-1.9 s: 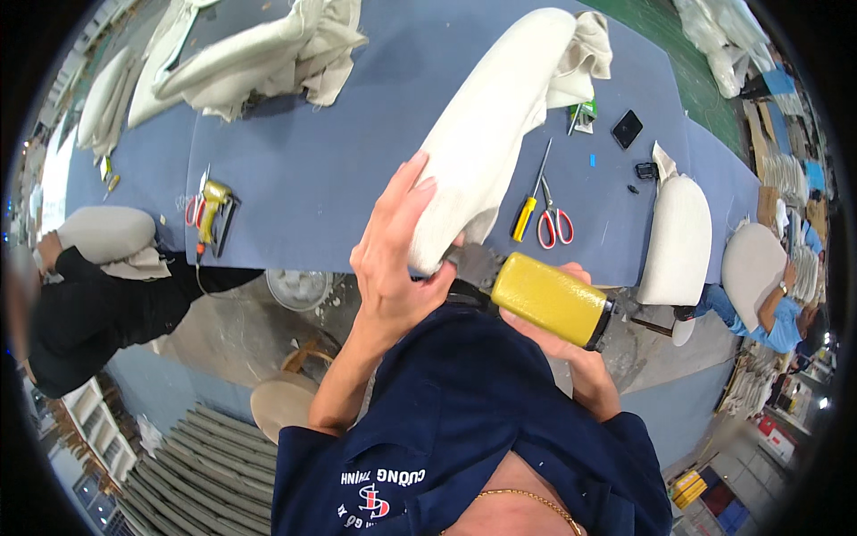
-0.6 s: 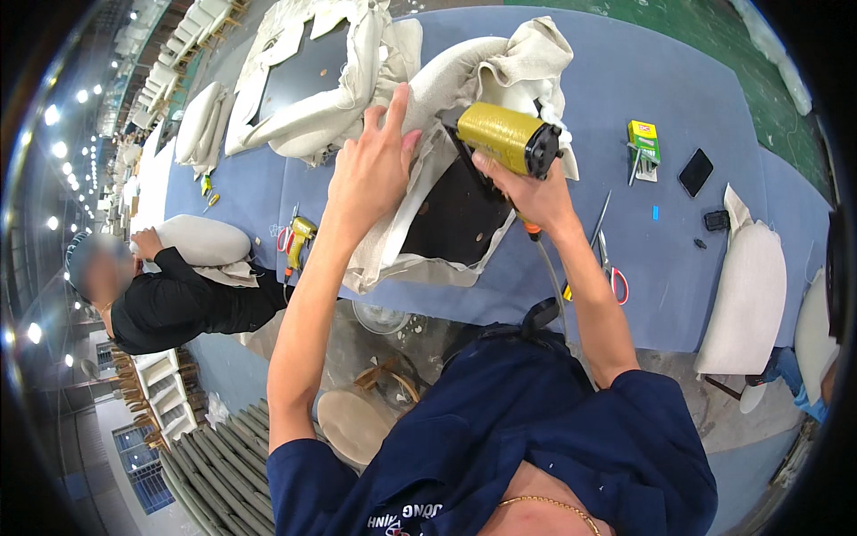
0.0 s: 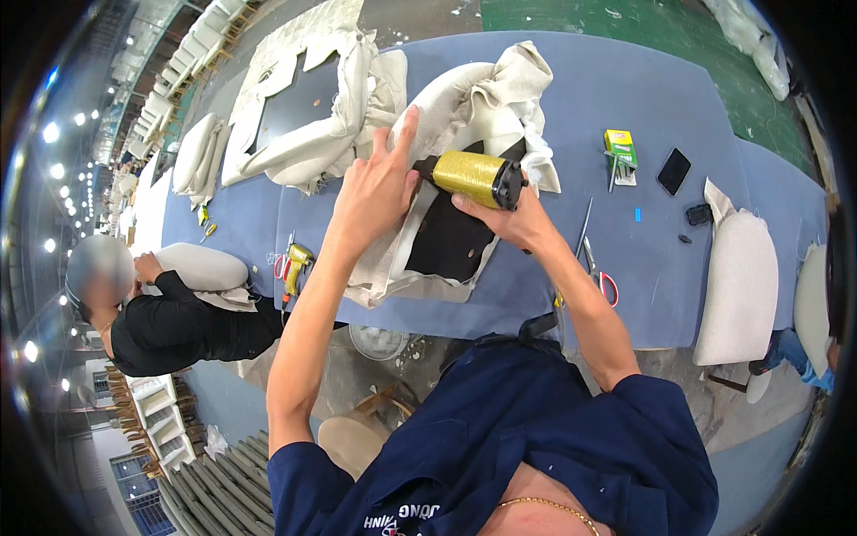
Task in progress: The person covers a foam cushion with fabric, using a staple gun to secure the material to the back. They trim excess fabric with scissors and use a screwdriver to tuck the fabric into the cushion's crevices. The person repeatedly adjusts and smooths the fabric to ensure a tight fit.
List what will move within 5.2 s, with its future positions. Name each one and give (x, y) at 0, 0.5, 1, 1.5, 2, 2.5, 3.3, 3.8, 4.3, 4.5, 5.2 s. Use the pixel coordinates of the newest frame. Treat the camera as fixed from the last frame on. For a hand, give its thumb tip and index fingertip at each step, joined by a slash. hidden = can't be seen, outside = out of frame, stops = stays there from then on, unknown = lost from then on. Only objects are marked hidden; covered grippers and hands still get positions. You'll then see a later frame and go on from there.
cream fabric-covered seat cushion: (449, 174) (445, 178) (428, 184) (423, 179) (437, 173) (425, 182) (429, 192) (421, 197) (417, 210) stops
yellow pneumatic staple gun: (473, 178) (485, 210) (449, 247) (442, 199) (446, 240) (428, 266) (411, 288) (408, 296) (401, 308) (398, 320) (396, 336)
left hand: (409, 175)/(411, 111) (426, 194)/(429, 116) (373, 166)/(378, 163) (390, 195)/(380, 143) (394, 229)/(396, 151) (361, 193)/(369, 189) (388, 247)/(376, 184) (371, 240)/(356, 200) (376, 261)/(365, 211) (382, 273)/(379, 212) (390, 288)/(374, 218)
right hand: (453, 197)/(459, 178) (467, 223)/(469, 203) (448, 261)/(450, 244) (440, 220)/(443, 199) (438, 259)/(442, 238) (439, 270)/(446, 256) (426, 285)/(430, 259) (427, 283)/(436, 263) (423, 300)/(434, 273) (425, 307)/(436, 279) (438, 323)/(450, 297)

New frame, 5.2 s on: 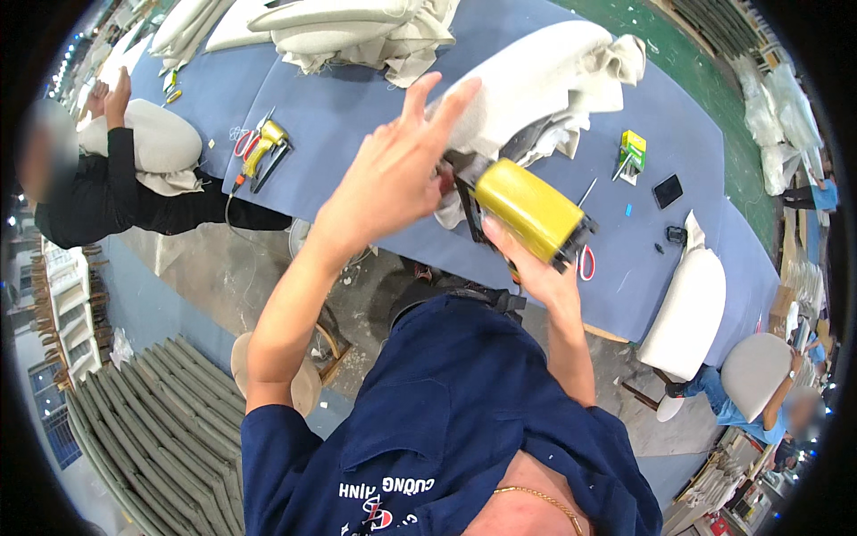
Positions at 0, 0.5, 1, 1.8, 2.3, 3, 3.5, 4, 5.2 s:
cream fabric-covered seat cushion: (525, 105) (592, 140) (643, 86) (536, 87) (520, 86) (529, 103) (530, 100) (532, 95) (536, 108)
yellow pneumatic staple gun: (529, 212) (618, 266) (626, 279) stops
red-and-white handled scissors: (587, 260) (587, 260) (580, 250) (648, 186) (544, 141) (567, 148) (557, 148) (549, 152) (541, 156)
cream fabric scrap: hidden hidden hidden hidden hidden (500, 112) (490, 123) (493, 117) (463, 124)
left hand: (440, 173)/(478, 86) (562, 223)/(576, 194) (606, 105)/(596, 32) (451, 82)/(479, 26) (441, 38)/(441, 37) (478, 117)/(485, 94) (473, 123)/(493, 103) (487, 118)/(503, 97) (474, 126)/(467, 111)
right hand: (482, 231)/(493, 209) (605, 279)/(620, 265) (566, 266)/(577, 263) (645, 218)/(602, 210) (551, 154)/(500, 175) (560, 168)/(564, 189) (549, 170)/(545, 182) (530, 173)/(535, 188) (511, 169)/(541, 197)

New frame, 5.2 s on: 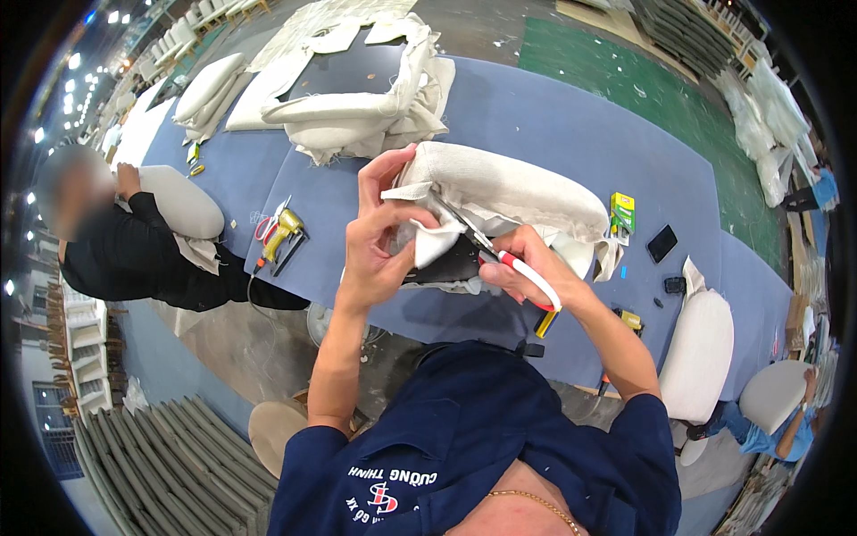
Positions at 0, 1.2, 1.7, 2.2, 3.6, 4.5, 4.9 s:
cream fabric-covered seat cushion: (493, 214) (469, 226) (440, 244) (521, 254) (571, 247) (551, 237) (547, 238)
red-and-white handled scissors: (498, 257) (565, 144) (569, 193) (569, 293) stops
cream fabric scrap: (433, 239) (307, 336) hidden hidden hidden hidden hidden
left hand: (444, 237)/(436, 227) (336, 310)/(320, 321) (413, 275)/(386, 230) (521, 274)/(546, 207) (548, 271)/(559, 247) (521, 253)/(526, 240) (506, 269)/(522, 248)
right hand: (476, 270)/(510, 287) (549, 156)/(564, 105) (537, 200)/(560, 177) (563, 299)/(576, 296) (542, 274)/(559, 278) (522, 271)/(541, 255) (519, 288)/(534, 270)

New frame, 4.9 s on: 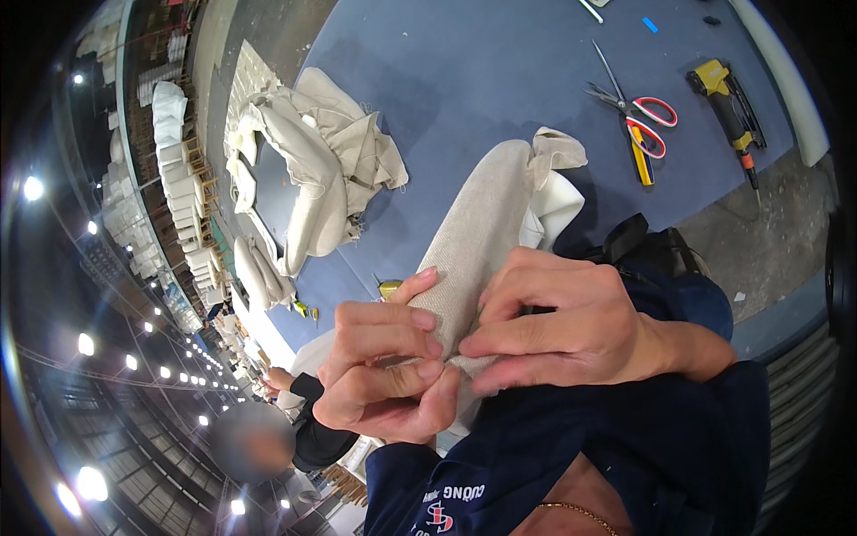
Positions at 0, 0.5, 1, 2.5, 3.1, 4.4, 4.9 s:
cream fabric-covered seat cushion: (479, 248) (473, 245) (459, 244) (347, 194) (405, 191) (428, 238) (457, 226)
yellow pneumatic staple gun: (723, 102) (723, 102) (723, 102) (723, 102) (723, 102) (537, 50) (553, 101)
left hand: (457, 364)/(429, 369) (452, 368)/(425, 368) (454, 338)/(429, 353) (334, 223)/(316, 179) (339, 195)/(312, 170) (395, 90)/(350, 69) (409, 112)/(364, 90)
right hand: (480, 381)/(478, 352) (471, 362)/(484, 337) (465, 336)/(465, 308) (341, 225)/(365, 205) (474, 157)/(464, 125) (506, 111)/(510, 88) (544, 156)/(539, 108)

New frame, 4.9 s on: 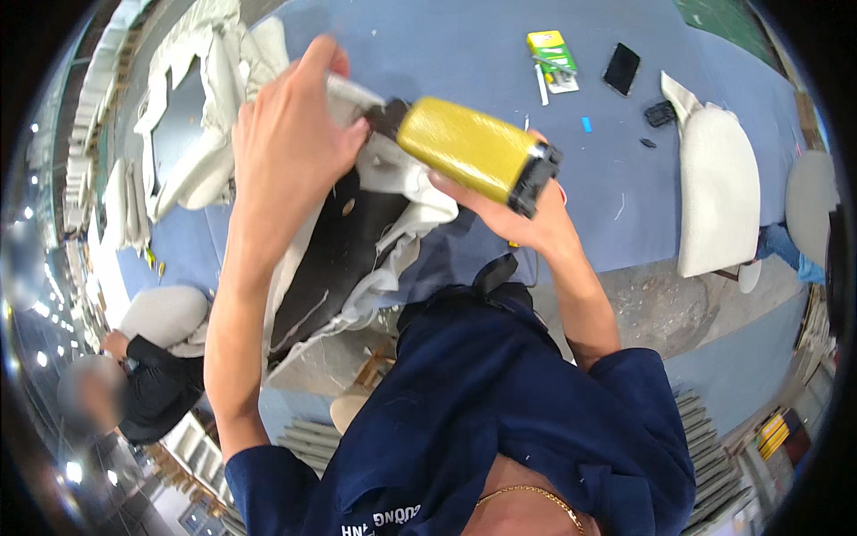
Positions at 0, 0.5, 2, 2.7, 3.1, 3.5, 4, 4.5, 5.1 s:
cream fabric-covered seat cushion: (348, 221) (332, 241) (348, 344) (377, 335) (386, 337) (345, 319) (307, 251) (430, 171) (381, 193)
yellow pneumatic staple gun: (471, 150) (600, 183) hidden (610, 197) stops
yellow-handled screwdriver: (519, 204) (519, 204) (623, 329) (769, 407) (782, 267) (781, 203) (539, 94) stops
left hand: (356, 107)/(335, 69) (315, 170)/(282, 148) (488, 280)/(477, 251) (482, 203)/(509, 259) (499, 207)/(531, 232) (374, 250)/(412, 253) (243, 88)/(256, 114) (246, 53)/(260, 62) (261, 188)/(269, 192)
right hand: (442, 191)/(458, 151) (587, 189)/(598, 177) (589, 418)/(615, 361) outside/(637, 509) (383, 442)/(421, 407) (747, 263)/(739, 220) (510, 180)/(512, 183) (550, 192)/(540, 187) (528, 154)/(515, 151)

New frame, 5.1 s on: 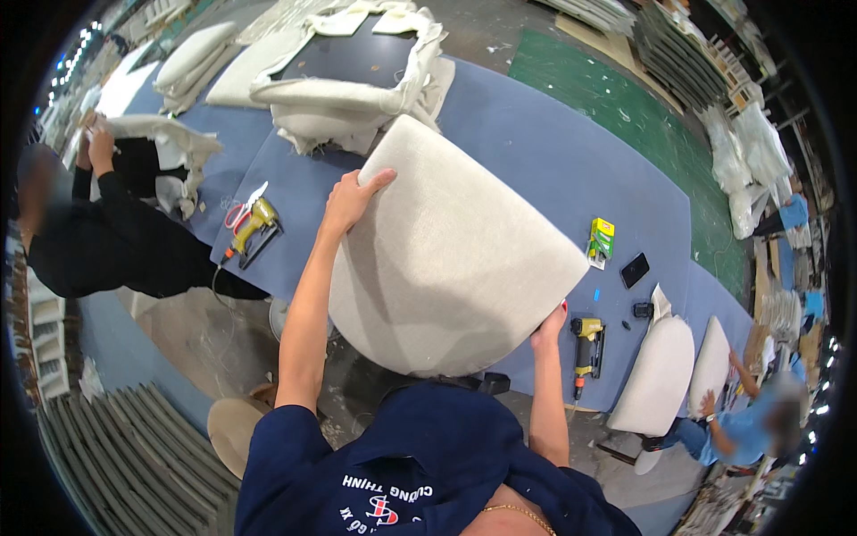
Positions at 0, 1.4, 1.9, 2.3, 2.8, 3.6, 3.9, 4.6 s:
cream fabric-covered seat cushion: (442, 255) (413, 285) (413, 287) (415, 281) (417, 287) (426, 288) (426, 288) (448, 255)
left hand: (392, 174)/(373, 182) (397, 183)/(399, 181) (398, 182)/(400, 178) (399, 182)/(402, 178) (399, 182)/(403, 182) (461, 218)/(446, 217) (384, 239)/(371, 223) (342, 262)/(339, 265)
right hand: (556, 292)/(546, 285) (405, 190)/(414, 193) (401, 190)/(410, 201) (403, 184)/(414, 188) (401, 186)/(412, 196) (537, 354)/(527, 362) (540, 311)/(529, 318) (557, 292)/(542, 277)

